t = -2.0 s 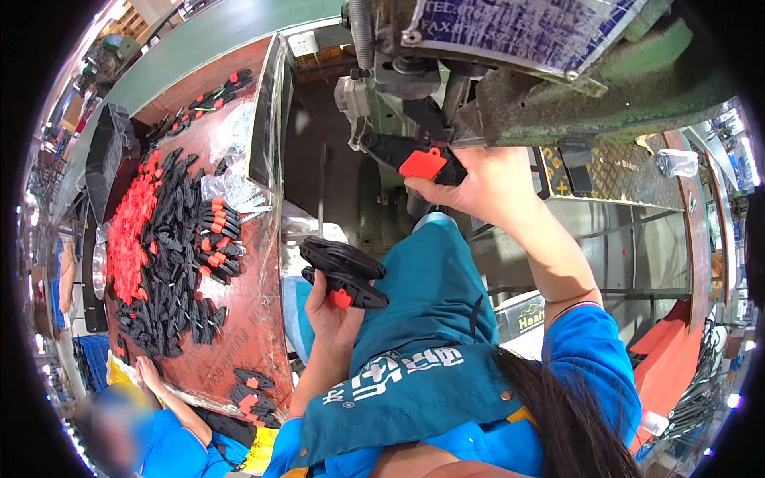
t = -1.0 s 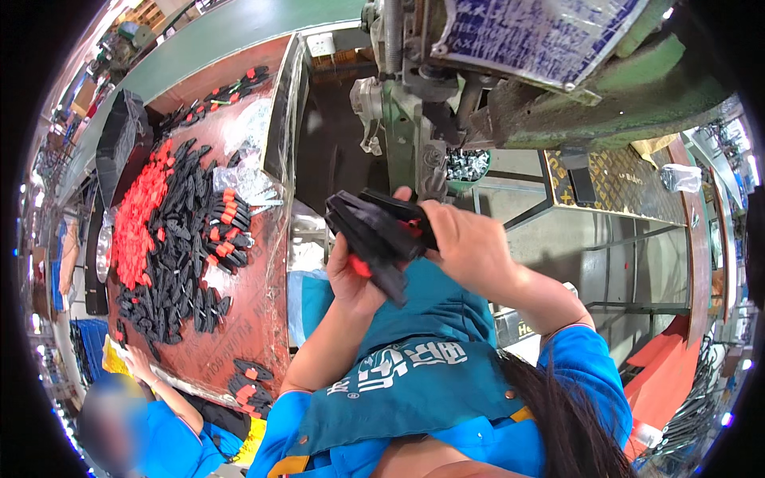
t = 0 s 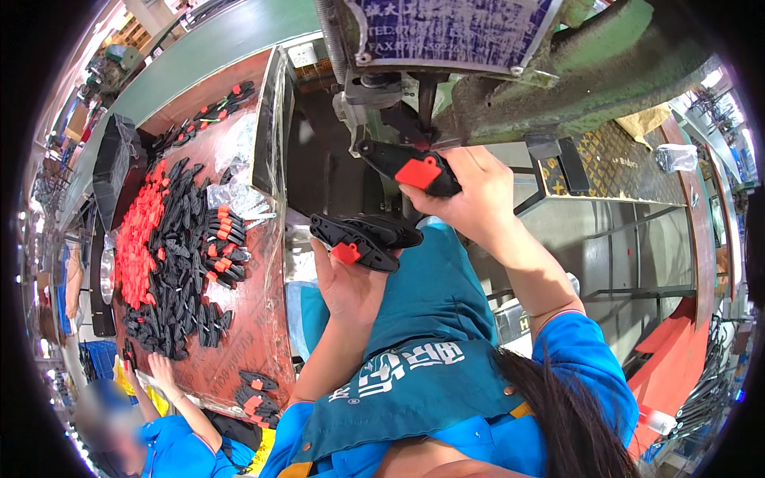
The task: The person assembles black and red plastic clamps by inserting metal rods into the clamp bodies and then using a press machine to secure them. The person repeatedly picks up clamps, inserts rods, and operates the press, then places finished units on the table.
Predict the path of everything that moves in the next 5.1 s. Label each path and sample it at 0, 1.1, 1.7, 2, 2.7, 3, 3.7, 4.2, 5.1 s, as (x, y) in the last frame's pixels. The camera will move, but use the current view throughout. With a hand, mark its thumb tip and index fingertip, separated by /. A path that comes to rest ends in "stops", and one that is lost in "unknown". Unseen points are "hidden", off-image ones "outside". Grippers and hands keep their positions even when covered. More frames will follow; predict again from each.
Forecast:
stack of black and red clamps: (362, 240) (366, 246) (347, 230) (374, 236) (359, 245) (369, 249) (369, 244) (376, 239) (373, 246)
black and red clamp: (411, 168) (399, 214) hidden hidden hidden hidden hidden hidden hidden
black and red clamp: hidden hidden (364, 244) (410, 170) (406, 171) (391, 216) hidden hidden hidden
black and red clamp: hidden hidden hidden hidden hidden hidden (397, 212) (403, 176) hidden
left hand: (307, 241)/(356, 216) (322, 234)/(363, 205) (315, 250)/(357, 220) (308, 245)/(359, 215) (315, 239)/(341, 218) (314, 240)/(356, 207) (337, 236)/(374, 211) (336, 239)/(356, 217) (325, 245)/(353, 214)
right hand: (412, 186)/(432, 157) (423, 241)/(420, 203) (376, 273)/(372, 216) (404, 192)/(431, 154) (401, 196)/(429, 161) (421, 259)/(409, 202) (386, 239)/(419, 193) (404, 197)/(436, 177) (423, 280)/(411, 200)

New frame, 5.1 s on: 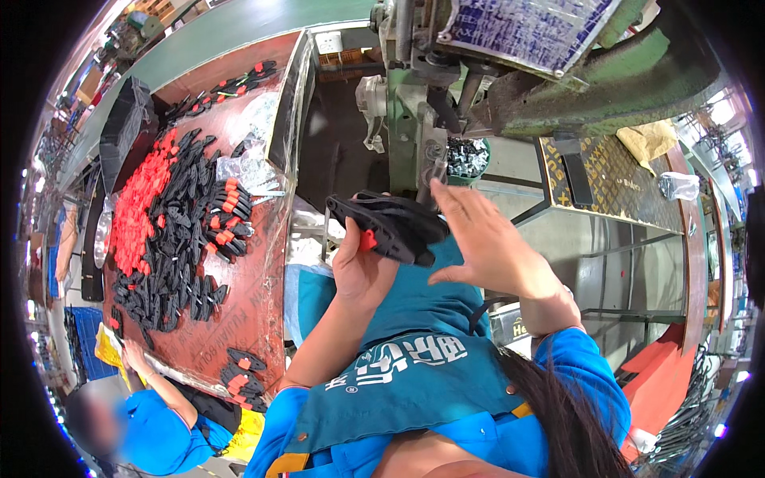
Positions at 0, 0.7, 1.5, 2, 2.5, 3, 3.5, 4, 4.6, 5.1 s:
stack of black and red clamps: (388, 227) (404, 230) (381, 239) (382, 244) (289, 312) (246, 348) stops
stack of black and red clamps: (227, 237) (227, 237) (227, 237) (227, 237) (227, 237) (227, 237) (227, 237) (227, 237) (228, 229) (224, 269)
black and red clamp: hidden (430, 169) (426, 162) (412, 227) hidden hidden hidden hidden hidden hidden
left hand: (342, 220)/(373, 193) (350, 218)/(377, 199) (329, 222)/(361, 206) (335, 220)/(381, 198) (274, 296)/(282, 295) (238, 332)/(232, 336) (241, 326)/(220, 335) (229, 244)/(196, 248) (221, 247)/(200, 254) (227, 264)/(216, 267)
right hand: (435, 265)/(435, 184) (429, 192)/(460, 160) (427, 180)/(463, 170) (427, 242)/(427, 217) (390, 295)/(370, 251) (390, 272)/(374, 242) (389, 272)/(373, 242) (389, 265)/(377, 233) (355, 261)/(347, 239) (225, 226)/(226, 220)

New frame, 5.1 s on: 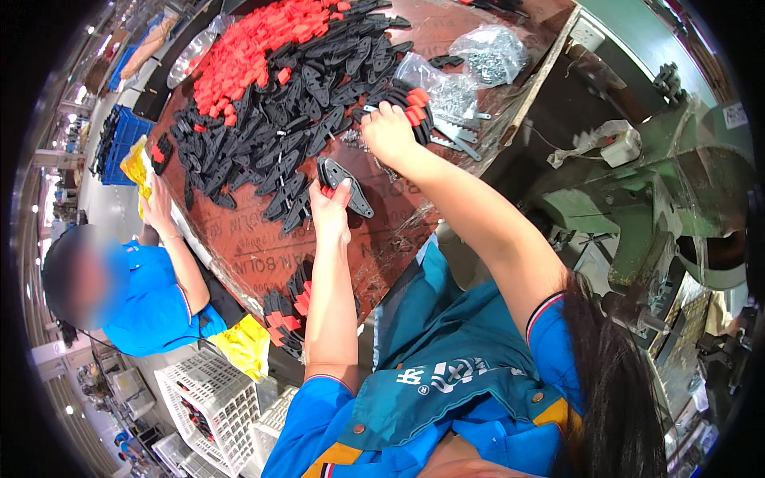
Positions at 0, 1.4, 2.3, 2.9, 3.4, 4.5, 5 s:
stack of black and red clamps: (343, 186) (359, 172) (497, 314) (522, 349) (528, 387) (540, 318) (540, 316)
black and red clamp: hidden hidden hidden hidden hidden (564, 323) (667, 313)
left hand: (347, 180)/(327, 171) (333, 156)/(337, 166) (472, 261)/(523, 275) (497, 346)/(528, 302) (482, 430)/(552, 358) (502, 285)/(534, 275) (517, 283)/(542, 276)
right hand: (368, 133)/(373, 126) (364, 200)/(377, 157) (546, 308)/(568, 264) (542, 352)/(539, 323) (572, 373)/(508, 345) (548, 349)/(594, 318) (653, 325)/(674, 331)

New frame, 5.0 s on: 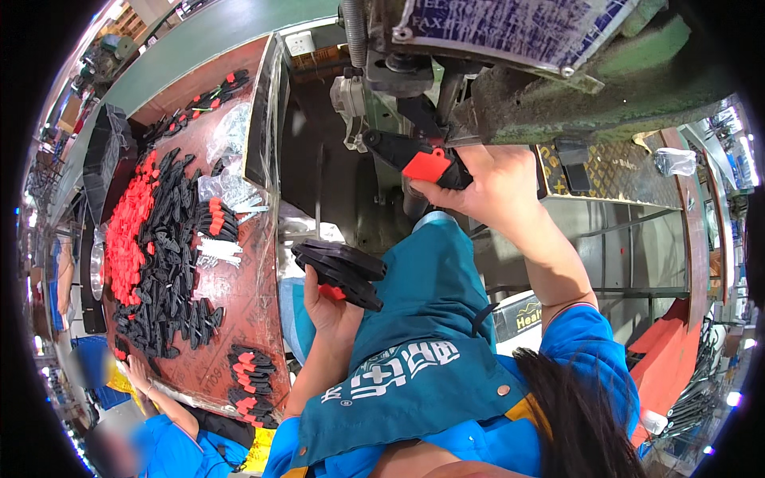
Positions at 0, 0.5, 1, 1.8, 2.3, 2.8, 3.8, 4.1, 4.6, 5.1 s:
stack of black and red clamps: (339, 272) (337, 265) (351, 252) (374, 242) (367, 242) (374, 238) (378, 232) (369, 227) (364, 226) (359, 229)
black and red clamp: (420, 161) (406, 175) (400, 212) hidden hidden hidden hidden hidden hidden hidden
black and red clamp: hidden hidden hidden (412, 183) (406, 173) (411, 159) hidden hidden hidden hidden
black and red clamp: hidden hidden hidden hidden hidden hidden (417, 177) (412, 155) (398, 160) (408, 174)
left hand: (302, 267)/(324, 246) (293, 258)/(327, 233) (299, 239)/(354, 200) (317, 236)/(350, 210) (320, 234)/(343, 212) (321, 216)/(367, 192) (308, 234)/(359, 206) (310, 229)/(344, 203) (320, 222)/(347, 196) (313, 224)/(339, 196)
right hand: (418, 184)/(457, 160) (410, 201)/(446, 176) (412, 239)/(427, 195) (411, 205)/(437, 161) (406, 196)/(432, 162) (416, 190)/(438, 152) (421, 201)/(442, 159) (420, 181)/(439, 156) (408, 186)/(415, 146) (417, 198)/(424, 161)

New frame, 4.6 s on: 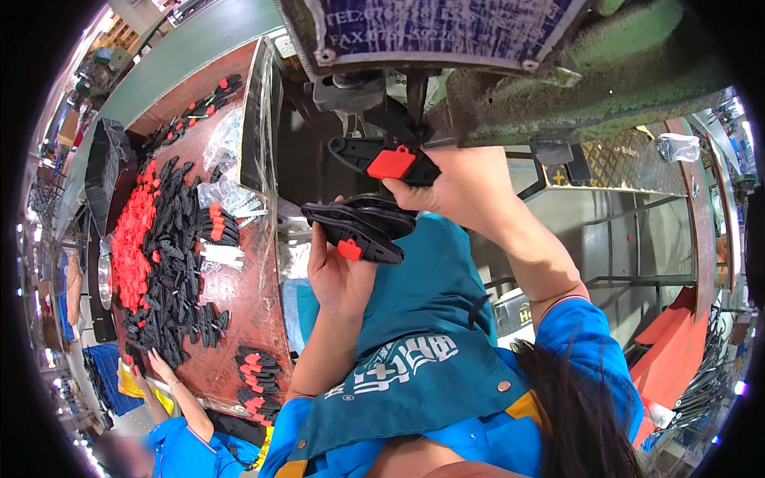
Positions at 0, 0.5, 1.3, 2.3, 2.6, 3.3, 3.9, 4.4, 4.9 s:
stack of black and red clamps: (359, 227) (352, 230) (364, 240) (368, 236) (363, 234) (373, 247) (349, 228) (382, 242) (375, 235)
black and red clamp: (386, 161) (399, 175) (404, 166) hidden hidden hidden hidden hidden hidden
black and red clamp: hidden hidden hidden hidden hidden hidden (361, 239) (400, 196) (396, 172)
left hand: (314, 225)/(340, 198) (307, 227)/(332, 199) (306, 220)/(347, 193) (299, 241)/(347, 208) (299, 238)/(333, 208) (319, 229)/(359, 200) (331, 242)/(371, 212) (334, 236)/(360, 211) (323, 234)/(348, 208)
right hand: (397, 188)/(404, 147) (408, 199)/(415, 160) (406, 198)/(431, 150) (409, 187)/(435, 158) (398, 193)/(416, 151) (401, 195)/(420, 157) (379, 280)/(374, 212) (398, 219)/(423, 167) (399, 195)/(416, 156)

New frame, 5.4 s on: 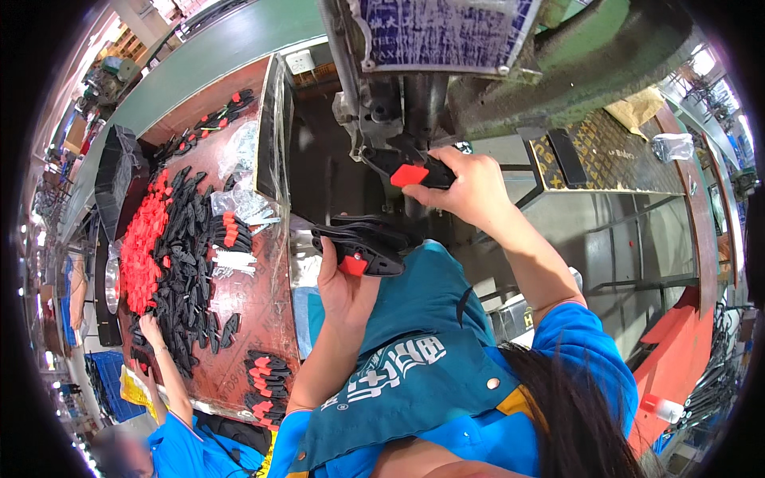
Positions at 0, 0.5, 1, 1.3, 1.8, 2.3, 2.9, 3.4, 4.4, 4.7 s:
stack of black and red clamps: (362, 246) (366, 261) (286, 323) (267, 335) (253, 340) (259, 346) (263, 332) stops
black and red clamp: (408, 170) (398, 246) hidden hidden hidden hidden hidden hidden hidden hidden
left hand: (319, 240)/(342, 215) (319, 249)/(356, 218) (288, 324)/(275, 319) (289, 370)/(274, 370) (273, 383)/(264, 382) (289, 361)/(252, 365) (295, 348)/(263, 345) (261, 351)/(243, 346) (267, 337)/(254, 330) (262, 330)/(252, 323)
right hand: (408, 193)/(434, 160) (414, 275)/(397, 227) (301, 324)/(296, 309) (265, 320)/(268, 332) (257, 344)/(257, 332) (255, 343)/(261, 346) (268, 325)/(257, 312) (304, 335)/(280, 312) (241, 244)/(235, 205) (244, 248)/(232, 223)

